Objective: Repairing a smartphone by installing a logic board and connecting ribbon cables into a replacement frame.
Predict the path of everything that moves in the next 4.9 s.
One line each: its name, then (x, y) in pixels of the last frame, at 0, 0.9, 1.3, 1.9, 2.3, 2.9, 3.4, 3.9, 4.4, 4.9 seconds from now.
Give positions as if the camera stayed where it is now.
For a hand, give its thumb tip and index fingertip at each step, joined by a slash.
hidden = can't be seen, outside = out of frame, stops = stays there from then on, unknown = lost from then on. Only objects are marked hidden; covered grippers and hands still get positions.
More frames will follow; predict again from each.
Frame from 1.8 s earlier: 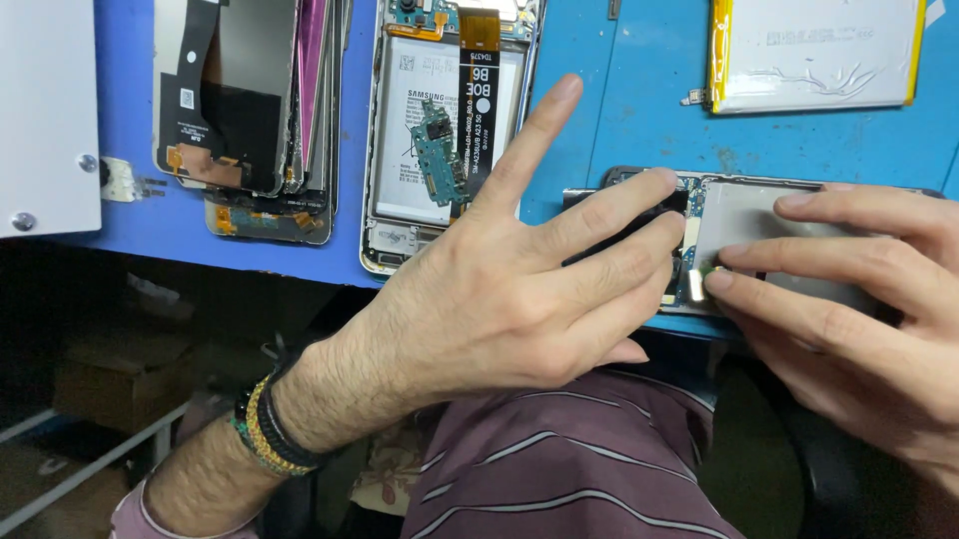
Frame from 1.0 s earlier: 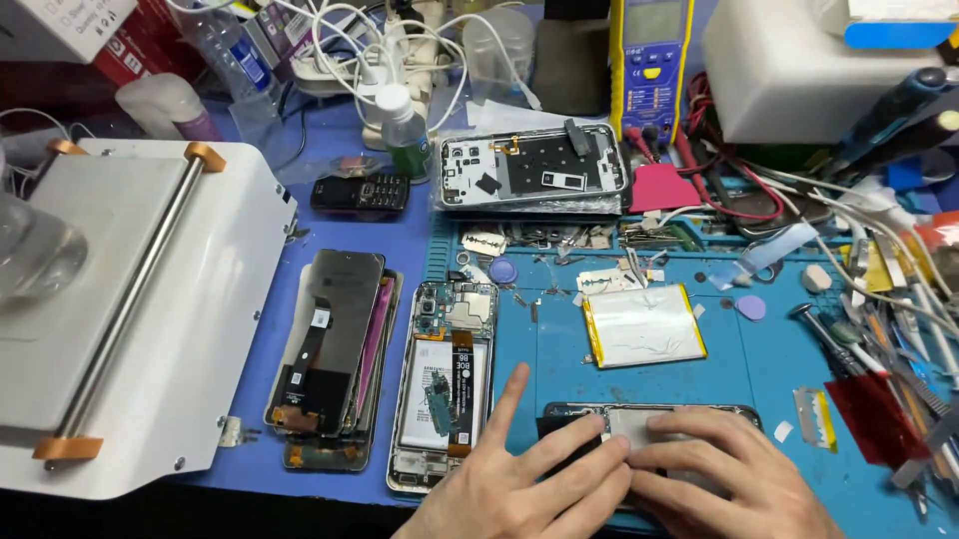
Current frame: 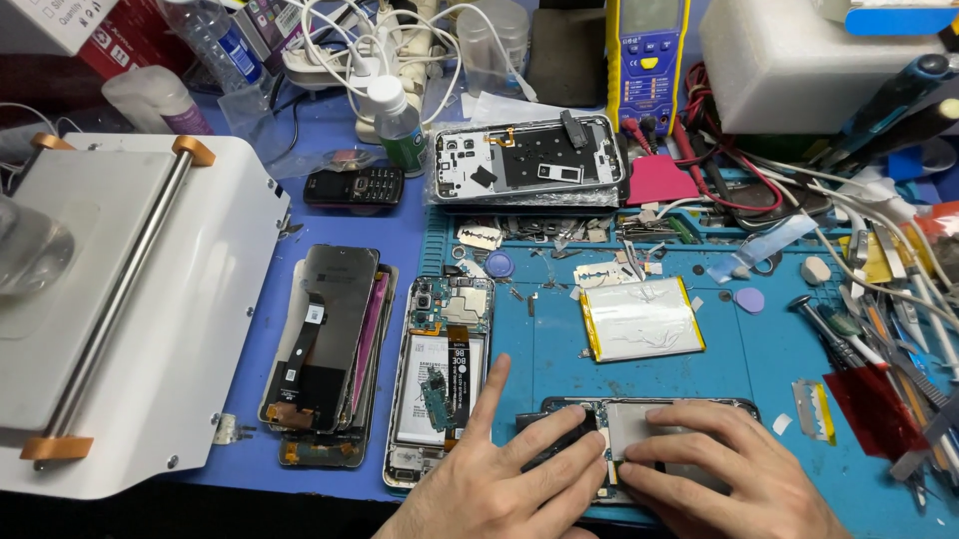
left hand: (598, 512)/(602, 464) (590, 508)/(579, 446) (586, 506)/(573, 445) (587, 506)/(573, 448) (584, 476)/(582, 467) (594, 479)/(592, 460) (600, 487)/(596, 461) (581, 483)/(579, 466) (602, 491)/(604, 467) (588, 485)/(590, 461)

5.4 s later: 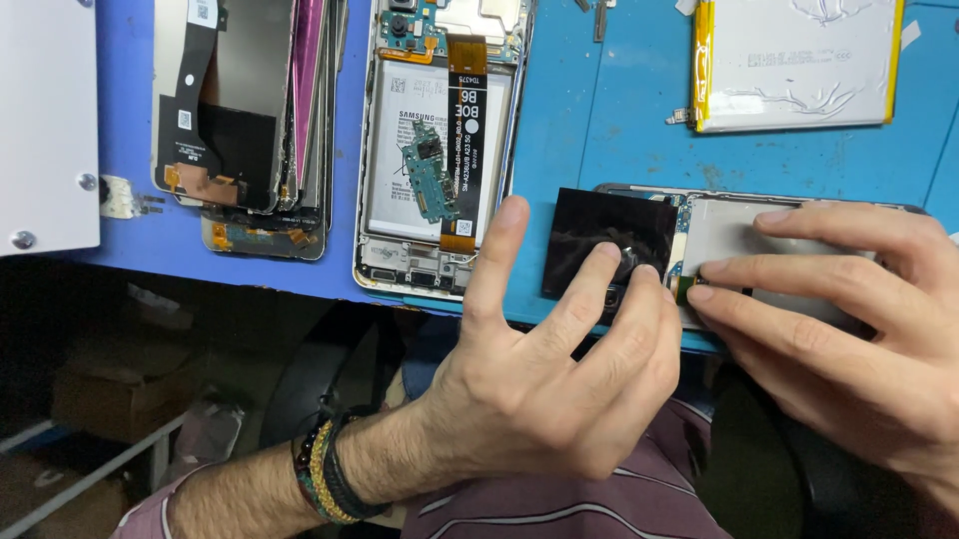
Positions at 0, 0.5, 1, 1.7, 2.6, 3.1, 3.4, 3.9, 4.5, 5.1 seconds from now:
black square film sheet: (608, 249) (607, 248) (608, 247) (618, 242) (589, 213) stops
left hand: (669, 323)/(671, 293) (662, 314)/(671, 286) (669, 321)/(670, 275) (676, 337)/(682, 281) (636, 266)/(654, 246) (640, 264)/(662, 251) (645, 264)/(662, 247) (641, 259)/(676, 252) (644, 257)/(674, 252) (634, 263)/(664, 264)
right hand: (723, 321)/(695, 300) (725, 326)/(695, 304) (728, 327)/(699, 299) (735, 322)/(712, 290) (698, 301)/(692, 275) stops

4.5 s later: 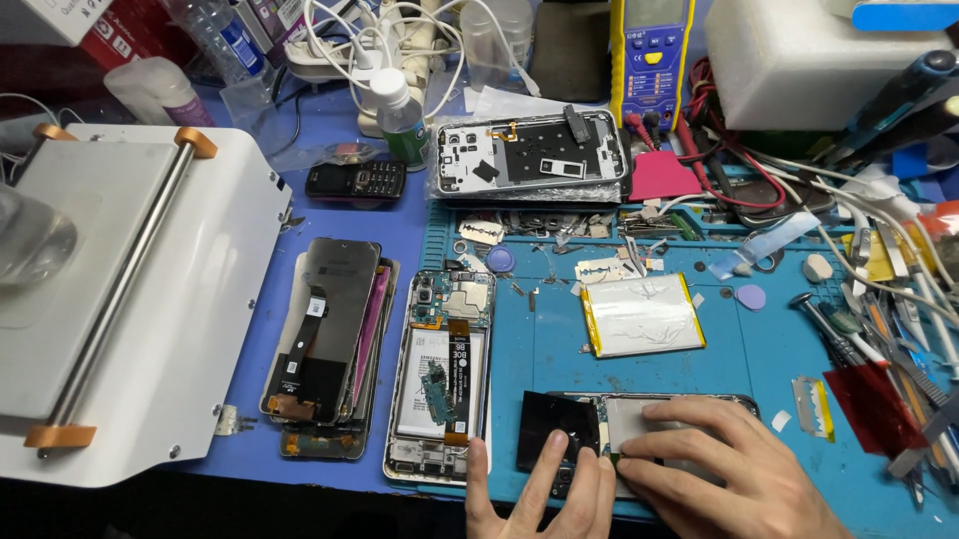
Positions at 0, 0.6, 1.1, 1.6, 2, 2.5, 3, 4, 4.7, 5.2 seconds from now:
left hand: (599, 467)/(613, 458) (602, 477)/(616, 472) (599, 476)/(614, 468) (602, 472)/(614, 468) (605, 477)/(614, 467) (605, 482)/(613, 460) (609, 479)/(613, 464) (602, 501)/(615, 477) (601, 493)/(616, 476) (597, 501)/(616, 471)

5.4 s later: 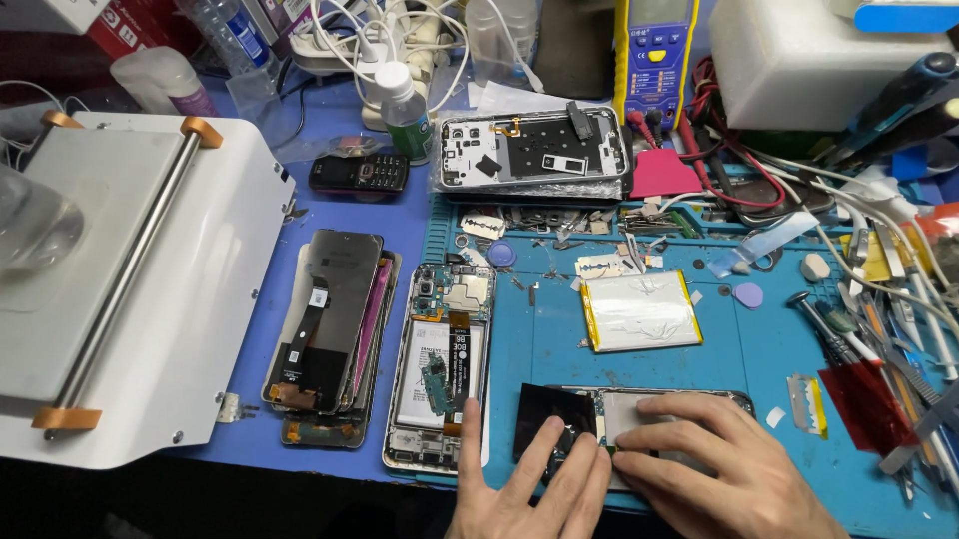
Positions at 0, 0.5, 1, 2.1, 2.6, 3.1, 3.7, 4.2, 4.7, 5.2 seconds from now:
black square film sheet: (556, 424) (555, 431) (558, 433) (557, 436) (555, 437) (554, 444) (558, 445) (561, 441) (581, 454) (581, 454)
left hand: (592, 477)/(610, 456) (597, 478)/(611, 458) (601, 480)/(612, 460) (605, 529)/(608, 472) (601, 523)/(605, 471) (596, 498)/(602, 458) (591, 504)/(605, 458) (597, 511)/(611, 465) outside/(604, 521) outside
right hand: (648, 491)/(624, 466) (645, 493)/(627, 470) (639, 495)/(629, 475) (647, 497)/(626, 468) (651, 494)/(626, 468) (647, 502)/(624, 476) (647, 497)/(629, 474) (711, 442)/(715, 436) outside (868, 378)/(880, 358)

